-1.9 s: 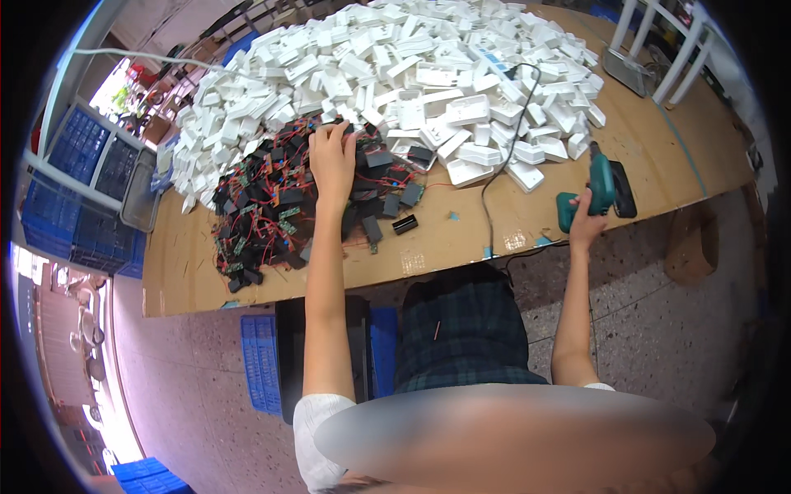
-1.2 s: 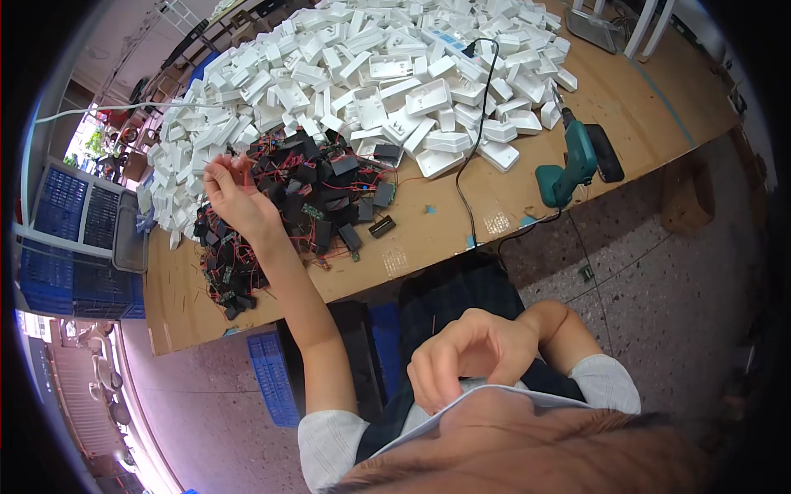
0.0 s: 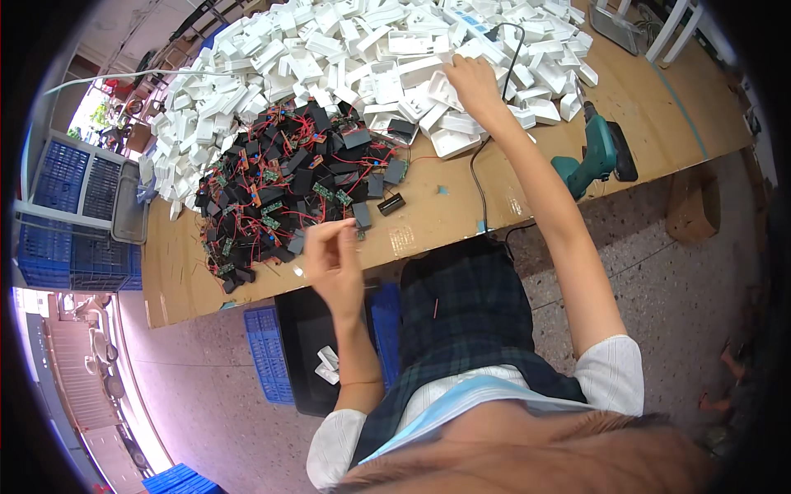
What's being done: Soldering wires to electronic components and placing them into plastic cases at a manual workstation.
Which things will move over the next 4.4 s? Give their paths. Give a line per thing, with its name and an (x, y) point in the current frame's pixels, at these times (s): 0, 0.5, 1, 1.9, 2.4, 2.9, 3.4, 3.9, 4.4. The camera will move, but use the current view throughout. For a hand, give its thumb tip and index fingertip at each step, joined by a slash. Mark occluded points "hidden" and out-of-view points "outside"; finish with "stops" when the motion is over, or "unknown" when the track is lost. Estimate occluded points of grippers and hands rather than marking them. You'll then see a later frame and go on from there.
green soldering gun: (596, 151) (596, 151) (596, 151) (596, 151) (596, 151) (595, 143) (518, 252) (504, 246) (503, 243)
white plastic case: (445, 86) (444, 191) (439, 194) (438, 192) (439, 192) stops
dark gray component with wires: (297, 243) (351, 251) (369, 243) (359, 246) (370, 244) (381, 243) stops
left hand: (351, 224)/(353, 219) (430, 214)/(429, 209) (451, 229)/(449, 224) (437, 223)/(429, 218) (441, 208)/(439, 206) (447, 209)/(442, 208) (442, 196)/(437, 193) stops
right hand: (458, 80)/(449, 68) (456, 198)/(465, 167) (462, 212)/(461, 200) (459, 201)/(457, 186) (550, 200)/(579, 195) (574, 152)/(577, 139) (506, 270)/(508, 257) (490, 263)/(495, 252) (492, 259)/(493, 247)

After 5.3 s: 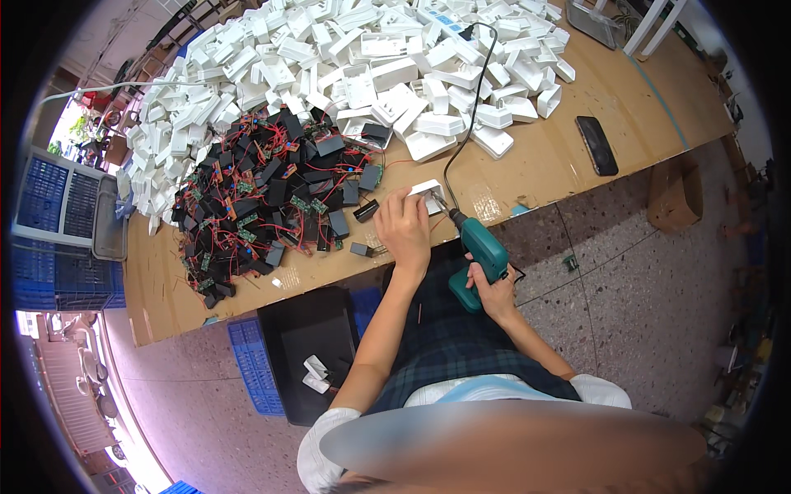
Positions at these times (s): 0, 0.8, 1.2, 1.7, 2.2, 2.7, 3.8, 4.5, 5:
green soldering gun: (483, 248) (507, 267) (519, 266) (522, 265) (509, 269) (506, 267) (484, 250) stops
left hand: (419, 200)/(416, 198) (421, 201)/(415, 197) (423, 203)/(415, 196) (439, 230)/(432, 227) (423, 213)/(417, 214) (425, 217)/(419, 216) (423, 209)/(418, 207) stops
right hand: (473, 262)/(470, 258) (494, 283)/(488, 266) (506, 281)/(497, 261) (510, 280)/(500, 260) (492, 285)/(493, 267) (486, 285)/(489, 269) (472, 267)/(472, 257) (473, 266)/(468, 267) (475, 266)/(466, 266)

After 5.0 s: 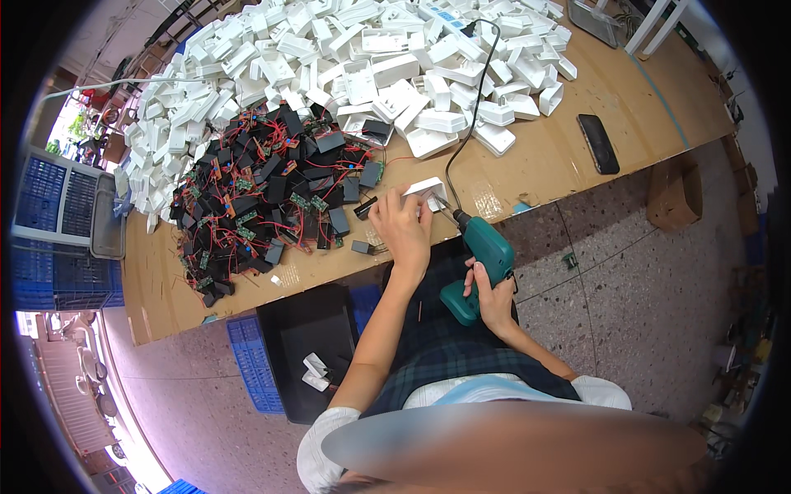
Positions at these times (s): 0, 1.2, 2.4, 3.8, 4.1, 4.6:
green soldering gun: (487, 248) (596, 144) stops
white plastic case: (423, 196) (425, 196) (312, 346) stops
white plastic case: (441, 121) (441, 121) (439, 115) (421, 196) stops
dark gray component with wires: (362, 247) (365, 244) (334, 385) hidden hidden hidden
dark gray component with wires: hidden hidden hidden (332, 225) (359, 236) (359, 237)
left hand: (423, 207)/(418, 204) (430, 205)/(417, 193) (328, 354)/(318, 347) (392, 203)/(388, 204) (427, 206)/(422, 206) (426, 217)/(424, 212)
right hand: (476, 264)/(467, 264) (581, 148)/(581, 147) (441, 118)/(417, 98) (435, 188)/(436, 175) (441, 198)/(439, 188) (442, 207)/(448, 204)

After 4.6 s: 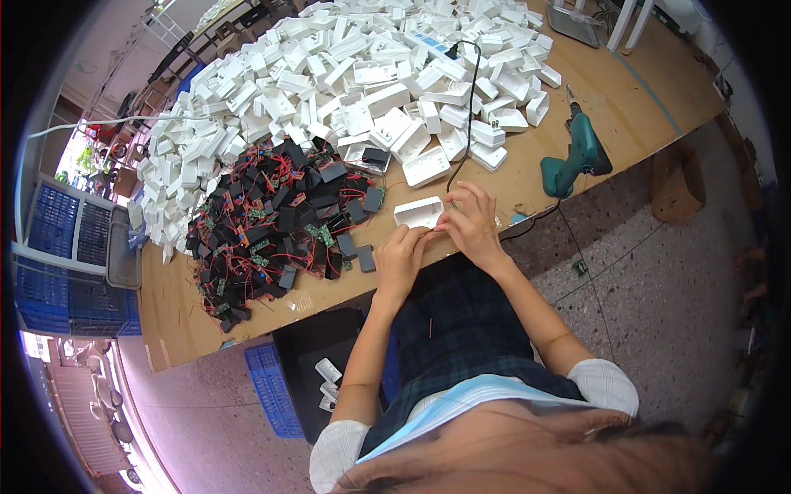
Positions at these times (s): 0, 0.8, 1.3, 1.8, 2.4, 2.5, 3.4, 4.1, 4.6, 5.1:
green soldering gun: (580, 148) (583, 144) (544, 246) (492, 260) (490, 252) (489, 251) (495, 246) (495, 248) (509, 260) (556, 182)
left hand: (428, 235)/(425, 230) (417, 223)/(415, 220) (419, 215)/(415, 212) (424, 216)/(420, 213) (425, 214)/(422, 212) (425, 215)/(423, 213) (425, 215)/(424, 213) (426, 215)/(425, 213) (426, 215)/(425, 213) (423, 226)/(419, 218)
right hand: (442, 224)/(447, 220) (556, 154)/(573, 149) (540, 261)/(524, 245) (485, 276)/(487, 265) (482, 267)/(485, 259) (482, 266)/(484, 257) (490, 259)/(482, 261) (491, 259)/(481, 259) (507, 272)/(495, 260) (556, 195)/(552, 190)

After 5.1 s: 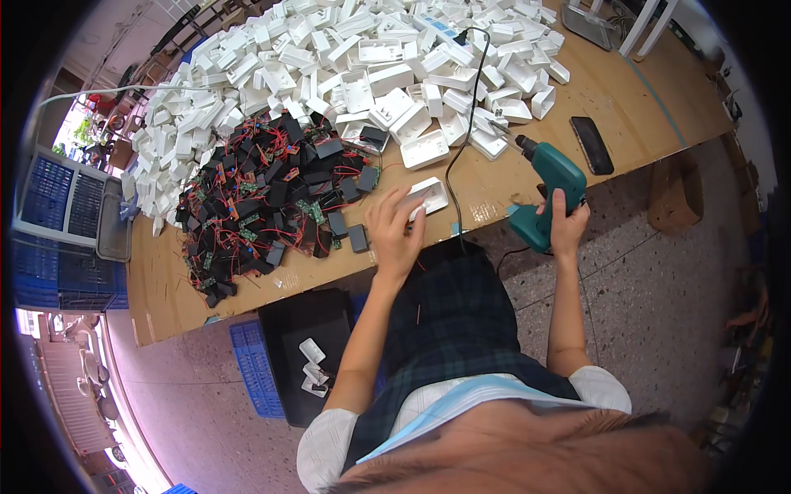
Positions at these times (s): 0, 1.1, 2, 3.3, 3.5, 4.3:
green soldering gun: (556, 177) (523, 240) (492, 231) stops
right hand: (555, 190)/(551, 184) (514, 256)/(506, 240) (484, 246)/(477, 248) (485, 248)/(478, 253) (485, 249)/(478, 252) (489, 246)/(481, 241)

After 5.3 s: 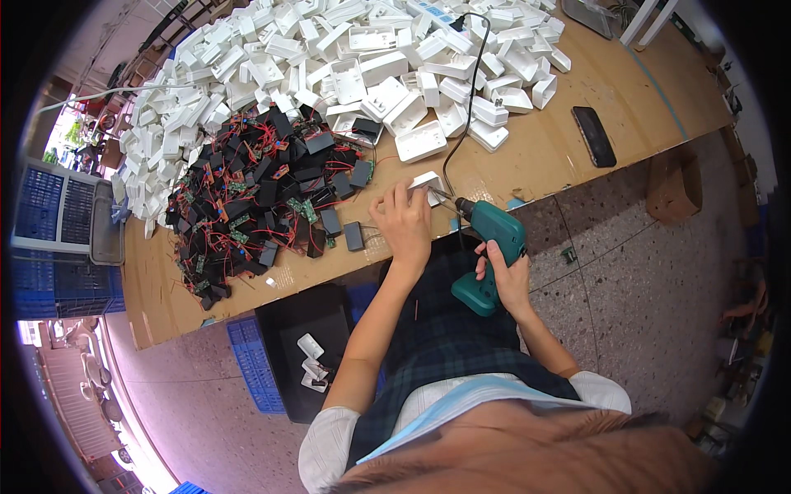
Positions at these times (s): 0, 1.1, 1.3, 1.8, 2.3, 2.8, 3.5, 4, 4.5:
green soldering gun: (496, 231) (594, 198) (594, 146) (579, 134) (586, 139) stops
white plastic case: (424, 190) (426, 192) (423, 196) (417, 197) (342, 331) (320, 358) hidden hidden (317, 370)
white plastic case: (420, 142) (420, 142) (420, 142) (420, 142) (420, 142) (420, 142) (419, 147) (419, 150) (401, 171)
dark gray component with wires: hidden hidden hidden hidden (335, 218) (333, 221) (363, 179) (334, 232) (335, 247)
left hand: (424, 196)/(421, 193) (423, 196)/(420, 192) (423, 198)/(418, 190) (423, 210)/(401, 178) (344, 348)/(340, 324) (320, 342)/(302, 331) (340, 174)/(350, 167) (268, 176)/(283, 154) (404, 196)/(402, 192)
right hand: (489, 241)/(480, 247) (570, 201)/(567, 184) (575, 147)/(574, 139) (542, 155)/(568, 148) (395, 190)/(392, 182) (345, 205)/(348, 200) (391, 155)/(399, 152) (424, 140)/(426, 127) (413, 175)/(402, 161)

